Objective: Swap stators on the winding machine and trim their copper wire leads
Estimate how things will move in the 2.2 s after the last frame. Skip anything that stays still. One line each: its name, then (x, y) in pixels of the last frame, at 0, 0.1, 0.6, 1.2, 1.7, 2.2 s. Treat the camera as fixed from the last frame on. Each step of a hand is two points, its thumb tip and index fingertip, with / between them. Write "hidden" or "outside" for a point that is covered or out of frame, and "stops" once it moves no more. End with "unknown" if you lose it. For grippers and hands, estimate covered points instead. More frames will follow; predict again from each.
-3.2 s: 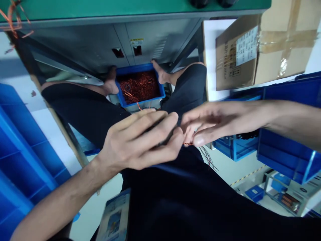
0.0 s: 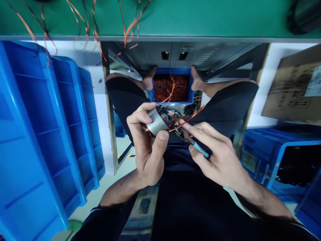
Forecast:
copper-wound metal stator: (160, 121) (159, 121) (155, 114) (155, 95) (160, 101) (170, 131)
wire cutters with teal handles: (192, 141) (192, 141) (184, 132) (166, 95) (171, 90) (197, 130)
left hand: (168, 131)/(155, 121) (166, 131)/(155, 121) (161, 121)/(153, 115) (157, 90)/(151, 91) (167, 107)/(162, 101) (165, 138)/(175, 119)
right hand: (192, 149)/(181, 121) (192, 149)/(180, 122) (182, 138)/(171, 118) (164, 91)/(169, 105) (165, 98)/(165, 101) (184, 149)/(183, 138)

